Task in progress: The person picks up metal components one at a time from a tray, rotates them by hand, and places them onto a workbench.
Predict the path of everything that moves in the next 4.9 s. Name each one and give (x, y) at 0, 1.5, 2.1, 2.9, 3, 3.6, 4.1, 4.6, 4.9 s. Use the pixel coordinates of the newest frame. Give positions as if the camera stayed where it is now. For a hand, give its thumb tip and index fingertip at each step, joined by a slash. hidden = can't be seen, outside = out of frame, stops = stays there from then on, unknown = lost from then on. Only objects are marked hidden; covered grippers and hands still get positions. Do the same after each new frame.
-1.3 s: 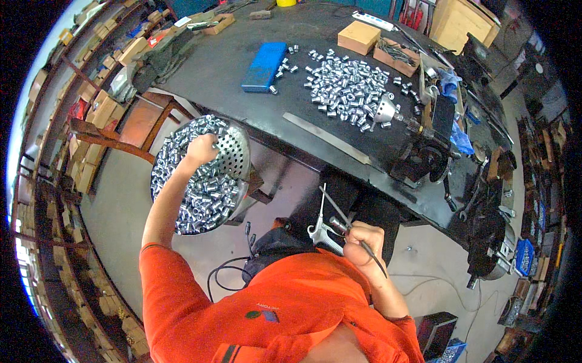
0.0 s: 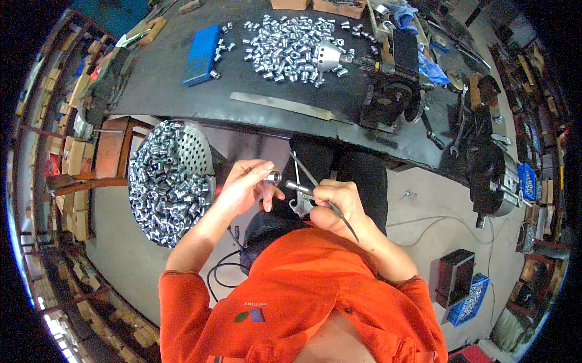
thin metal hand file: (326, 194) (313, 205) (342, 199) (336, 197) (339, 200) (329, 201) (330, 205) (318, 212) (317, 211)
cylindrical steel plug gauge: (301, 189) (281, 196) (323, 196) (319, 197) (320, 199) (306, 195) (303, 200) (295, 207) (291, 203)
small silver metal sleeve: (272, 177) (276, 170) (261, 42) hidden hidden hidden hidden hidden hidden
small silver metal sleeve: hidden hidden hidden hidden hidden (185, 131) (274, 194) (281, 204) (277, 199)
left hand: (268, 163)/(276, 179) (277, 175)/(278, 161) (272, 47)/(268, 37) (184, 135)/(178, 131) (186, 134)/(181, 128) (187, 136)/(181, 130) (264, 183)/(282, 191) (279, 199)/(284, 198) (284, 206)/(288, 194)
right hand: (317, 211)/(326, 208) (299, 219)/(313, 212) (332, 216)/(346, 216) (332, 215)/(344, 214) (330, 213)/(342, 213) (318, 215)/(329, 212) (319, 225)/(333, 220) (308, 227)/(316, 221) (305, 224)/(315, 220)

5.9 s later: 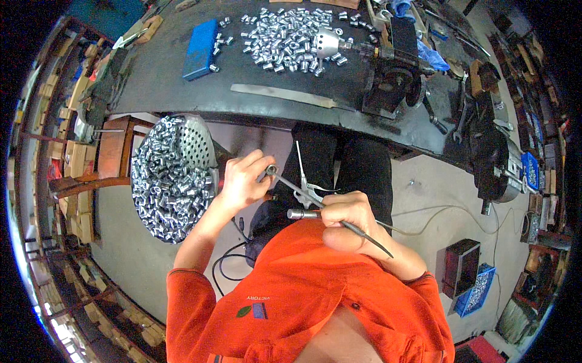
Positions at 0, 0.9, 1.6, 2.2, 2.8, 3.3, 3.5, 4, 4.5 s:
thin metal hand file: (333, 213) (359, 184) (344, 185) (348, 188) (344, 189) (325, 189) (322, 187) (329, 184) (330, 180)
cylindrical steel plug gauge: (305, 214) (338, 180) (325, 182) (330, 184) (324, 185) (296, 182) (297, 181) (302, 177) (302, 173)
small silver metal sleeve: (269, 171) (294, 71) hidden hidden hidden hidden hidden hidden hidden
small silver metal sleeve: hidden hidden hidden (184, 119) (192, 122) (275, 175) (282, 176) (289, 171) (284, 164)
left hand: (268, 174)/(271, 163) (296, 77)/(295, 69) (176, 137)/(171, 133) (188, 118)/(180, 121) (196, 121)/(195, 122) (270, 159)/(280, 171) (282, 170)/(284, 173) (254, 167)/(259, 149) (290, 171)/(292, 160)
right hand: (322, 236)/(343, 224) (349, 201)/(362, 202) (337, 200)/(349, 198) (343, 201)/(352, 201) (337, 202)/(351, 200) (314, 209)/(326, 201) (313, 202)/(323, 198) (318, 201)/(326, 195) (316, 198)/(329, 192)

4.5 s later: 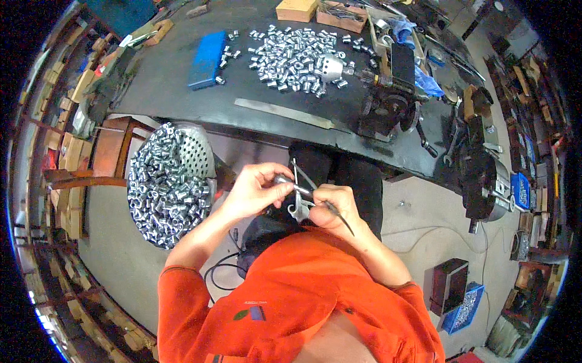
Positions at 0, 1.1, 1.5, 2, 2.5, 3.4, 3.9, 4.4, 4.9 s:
thin metal hand file: (325, 197) (308, 203) (343, 195) (338, 197) (341, 200) (325, 205) (318, 202) (321, 203) (323, 217)
cylindrical steel plug gauge: (298, 189) (282, 197) (325, 193) (322, 194) (325, 196) (300, 201) (292, 195) (297, 194) (298, 220)
small silver metal sleeve: (282, 180) (281, 179) (290, 83) hidden hidden hidden hidden hidden hidden
small silver metal sleeve: hidden hidden hidden hidden (174, 129) (250, 177) (276, 190) (282, 188) (265, 171)
left hand: (288, 187)/(290, 177) (281, 186)/(283, 172) (291, 91)/(289, 82) (179, 123)/(180, 117) (180, 139)/(178, 137) (242, 165)/(254, 168) (274, 180)/(277, 189) (288, 198)/(291, 185) (266, 176)/(268, 164)
right hand: (310, 213)/(323, 208) (297, 216)/(310, 213) (336, 210)/(349, 210) (332, 211)/(342, 211) (335, 212)/(344, 213) (314, 226)/(330, 217) (309, 221)/(316, 214) (310, 217)/(316, 211) (311, 246)/(334, 232)

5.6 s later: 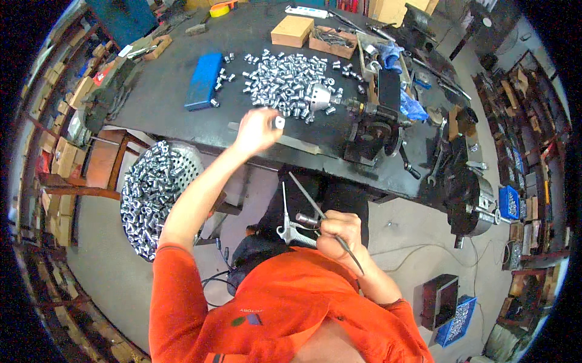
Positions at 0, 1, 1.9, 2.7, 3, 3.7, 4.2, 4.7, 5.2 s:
thin metal hand file: (327, 221) (327, 225) (305, 220) (308, 233) (291, 223) (327, 219) (318, 222) (323, 225) (314, 224)
cylindrical steel plug gauge: (308, 221) (310, 221) (279, 215) (283, 232) (266, 216) (310, 216) (300, 220) (304, 221) (295, 223)
small silver metal sleeve: hidden (185, 163) (262, 211) (254, 190) (267, 198) (270, 87) hidden hidden hidden
small silver metal sleeve: hidden hidden hidden hidden hidden hidden hidden (174, 157) (210, 165)
left hand: (278, 128)/(278, 118) (188, 170)/(187, 161) (270, 225)/(279, 206) (255, 194)/(258, 182) (264, 205)/(268, 191) (281, 91)/(280, 86) (180, 167)/(174, 167) (179, 170)/(178, 167) (212, 172)/(211, 158)
right hand: (318, 238)/(332, 237) (320, 238)/(332, 236) (297, 234)/(302, 231) (297, 253)/(315, 245) (283, 238)/(294, 229) (320, 232)/(331, 233) (313, 237)/(323, 235) (314, 239)/(326, 237) (305, 241)/(320, 235)

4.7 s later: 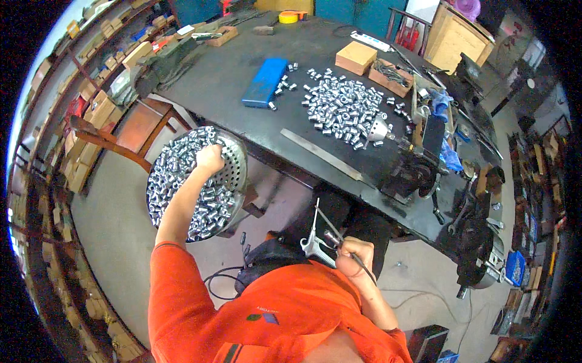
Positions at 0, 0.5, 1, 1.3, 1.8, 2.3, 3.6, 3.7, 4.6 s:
thin metal hand file: (349, 247) (343, 243) (330, 232) (336, 235) (351, 247) (328, 237) (351, 237) (352, 238) (342, 243)
cylindrical steel plug gauge: (333, 239) (326, 238) (310, 221) (315, 224) (332, 244) (306, 224) (337, 231) (339, 231) (322, 234)
small silver metal sleeve: (218, 145) (260, 163) (297, 214) (303, 216) (289, 194) (303, 207) hidden hidden hidden
left hand: (219, 158)/(219, 156) (260, 170)/(262, 157) (296, 221)/(303, 210) (304, 227)/(313, 213) (289, 198)/(295, 189) (300, 214)/(307, 202) (213, 159)/(211, 154) (213, 160)/(212, 157) (287, 215)/(296, 220)
right hand: (338, 258)/(349, 258) (331, 257)/(346, 255) (321, 245)/(330, 243) (325, 244)/(331, 244) (337, 265)/(355, 262) (313, 244)/(327, 243) (344, 248)/(351, 250) (346, 250)/(354, 252) (326, 257)/(344, 255)

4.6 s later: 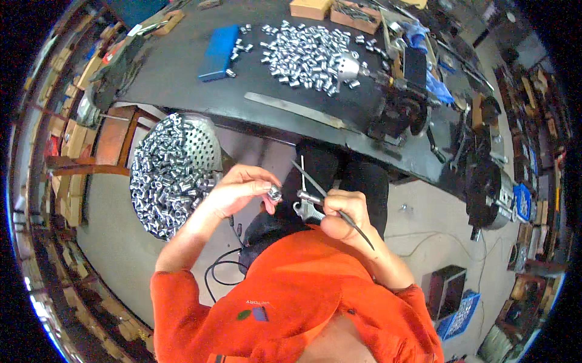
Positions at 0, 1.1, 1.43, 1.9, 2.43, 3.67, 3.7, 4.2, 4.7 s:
thin metal hand file: (335, 203) (329, 205) (334, 223) (317, 213) (361, 202) (347, 209) (344, 209) (340, 211) (322, 216)
cylindrical steel plug gauge: (310, 197) (306, 196) (310, 225) (286, 205) (344, 196) (332, 206) (328, 206) (319, 204) (294, 214)
small silver metal sleeve: (274, 192) (288, 188) (268, 174) (285, 184) (310, 93) hidden hidden hidden hidden
small silver metal sleeve: hidden hidden hidden hidden hidden hidden hidden (248, 193) (267, 209)
left hand: (267, 185)/(279, 187) (292, 198)/(295, 185) (270, 180)/(274, 166) (284, 190)/(288, 176) (310, 99)/(310, 88) (193, 189)/(193, 184) (194, 188)/(193, 184) (249, 201)/(245, 187) (258, 194)/(275, 207)
right hand: (319, 223)/(340, 216) (318, 221)/(327, 214) (326, 248)/(347, 236) (306, 226)/(316, 218) (351, 216)/(363, 218) (338, 218)/(349, 226) (336, 220)/(346, 227) (328, 234)/(343, 226) (310, 240)/(326, 230)

